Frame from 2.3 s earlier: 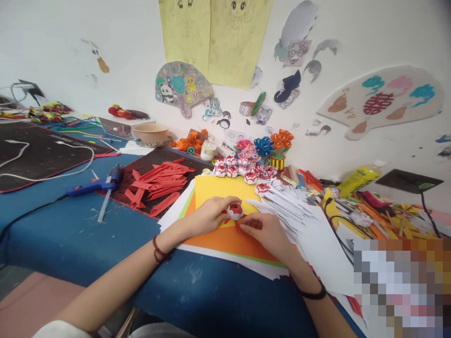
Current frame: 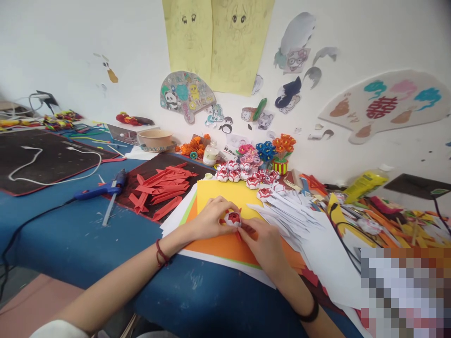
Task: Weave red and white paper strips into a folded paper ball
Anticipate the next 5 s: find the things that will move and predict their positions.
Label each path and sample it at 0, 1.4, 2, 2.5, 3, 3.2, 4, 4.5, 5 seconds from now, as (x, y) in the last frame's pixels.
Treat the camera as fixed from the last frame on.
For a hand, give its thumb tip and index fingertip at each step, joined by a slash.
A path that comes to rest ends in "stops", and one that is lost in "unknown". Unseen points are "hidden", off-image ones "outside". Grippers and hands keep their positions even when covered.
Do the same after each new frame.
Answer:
red and white woven paper ball: (233, 219) (244, 215) (245, 212) (242, 214) (240, 216) (240, 214) (236, 222) stops
left hand: (240, 229)/(240, 215) (238, 213)/(235, 209) (244, 225)/(240, 202) (240, 221)/(243, 209) (246, 226)/(245, 209) (245, 221)/(241, 203) (239, 232)/(243, 212) (240, 228)/(241, 225) (234, 228)/(235, 214)
right hand: (241, 227)/(236, 223) (242, 223)/(246, 210) (249, 213)/(257, 212) (249, 215)/(250, 208) (244, 217)/(250, 214) (251, 214)/(255, 210) (245, 221)/(246, 212) (242, 224)/(243, 221) (239, 229)/(241, 214)

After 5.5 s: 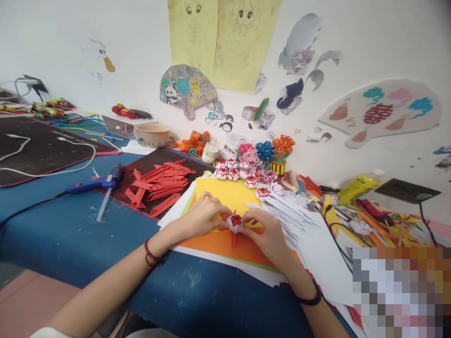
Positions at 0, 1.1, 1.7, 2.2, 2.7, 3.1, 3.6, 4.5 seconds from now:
left hand: (231, 226)/(234, 220) (239, 235)/(234, 224) (240, 229)/(233, 220) (240, 227)/(234, 221) (240, 228)/(234, 222) (237, 225)/(232, 221) (243, 229)/(236, 218) (242, 230)/(240, 219)
right hand: (239, 227)/(243, 224) (240, 234)/(242, 223) (245, 227)/(244, 226) (247, 225)/(242, 226) (252, 224)/(242, 228) (253, 224)/(243, 231) (251, 217)/(249, 212) (241, 230)/(243, 216)

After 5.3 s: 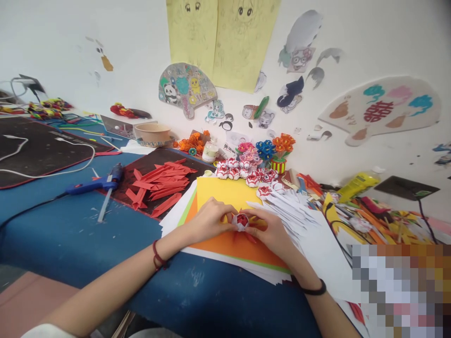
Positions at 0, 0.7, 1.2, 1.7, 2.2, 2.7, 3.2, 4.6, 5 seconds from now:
red and white woven paper ball: (241, 222) (242, 223) (241, 223) (243, 226) (242, 224) (241, 221) (247, 217) (242, 213) (244, 211)
left hand: (240, 228)/(238, 220) (243, 232)/(238, 216) (243, 232)/(239, 218) (244, 237)/(244, 219) (243, 232)/(240, 218) (243, 230)/(240, 213) (243, 224)/(246, 208) (232, 214)/(233, 211) (233, 212)/(233, 215)
right hand: (244, 226)/(243, 213) (239, 236)/(254, 230) (241, 230)/(242, 223) (244, 231)/(245, 227) (244, 232)/(245, 227) (243, 229)/(244, 220) (252, 222)/(251, 210) (256, 220)/(257, 219) (247, 224)/(248, 224)

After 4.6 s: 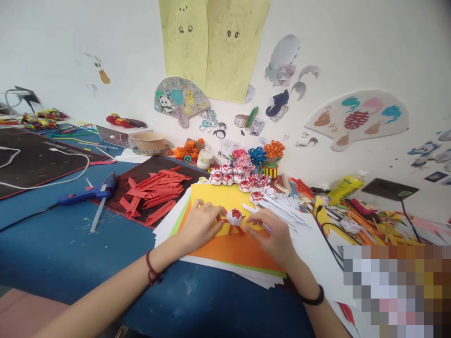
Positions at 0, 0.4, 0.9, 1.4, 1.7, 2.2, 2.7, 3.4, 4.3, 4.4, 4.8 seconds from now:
left hand: (226, 219)/(226, 217) (226, 218)/(227, 221) (227, 219)/(228, 221) (228, 219)/(228, 222) (228, 220)/(232, 220) (238, 226)/(237, 226) (233, 227)/(238, 224) (233, 229)/(235, 228) (235, 237)/(229, 241) (235, 236)/(230, 239) (233, 227)/(228, 232)
right hand: (247, 225)/(248, 224) (240, 229)/(241, 229) (241, 228)/(241, 227) (244, 228)/(241, 224) (246, 226)/(241, 224) (244, 226)/(241, 227) (241, 228)/(241, 231) (243, 229)/(238, 230) (244, 234)/(244, 248) (244, 233)/(244, 248) (247, 227)/(243, 234)

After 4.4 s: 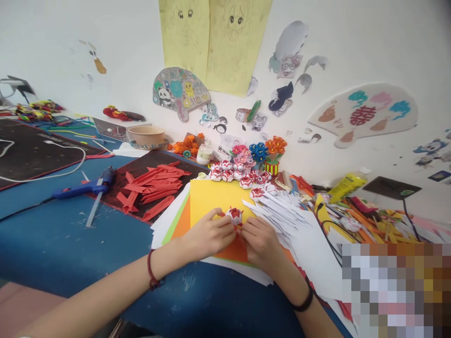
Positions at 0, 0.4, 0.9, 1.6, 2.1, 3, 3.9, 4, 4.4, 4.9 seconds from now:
left hand: (234, 233)/(228, 236) (232, 224)/(227, 229) (231, 227)/(227, 230) (238, 227)/(239, 229) (237, 221)/(235, 222) (239, 221)/(238, 222) (238, 221)/(237, 226) (239, 220)/(238, 225) (237, 214)/(236, 217) (240, 221)/(235, 223)
right hand: (243, 230)/(242, 244) (246, 224)/(242, 231) (247, 227)/(239, 232) (248, 225)/(243, 230) (246, 219)/(243, 225) (246, 220)/(243, 227) (244, 222)/(243, 229) (247, 222)/(244, 226) (242, 222)/(243, 225) (240, 228)/(239, 236)

